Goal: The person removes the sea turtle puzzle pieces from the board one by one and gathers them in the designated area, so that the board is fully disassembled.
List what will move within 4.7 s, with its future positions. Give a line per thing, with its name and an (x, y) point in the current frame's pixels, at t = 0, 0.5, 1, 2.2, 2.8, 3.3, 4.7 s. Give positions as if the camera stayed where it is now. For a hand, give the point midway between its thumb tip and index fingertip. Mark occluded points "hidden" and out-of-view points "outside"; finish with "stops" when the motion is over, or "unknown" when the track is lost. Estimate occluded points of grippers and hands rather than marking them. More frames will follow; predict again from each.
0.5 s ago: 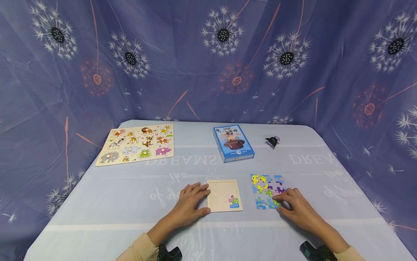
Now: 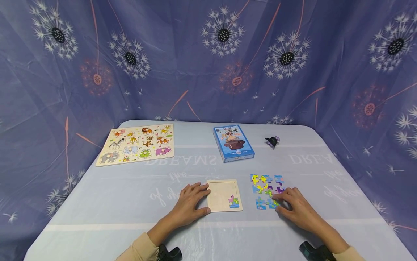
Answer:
right hand: (277, 206) (263, 203) (242, 203) (234, 203) (234, 203) (241, 201) unknown

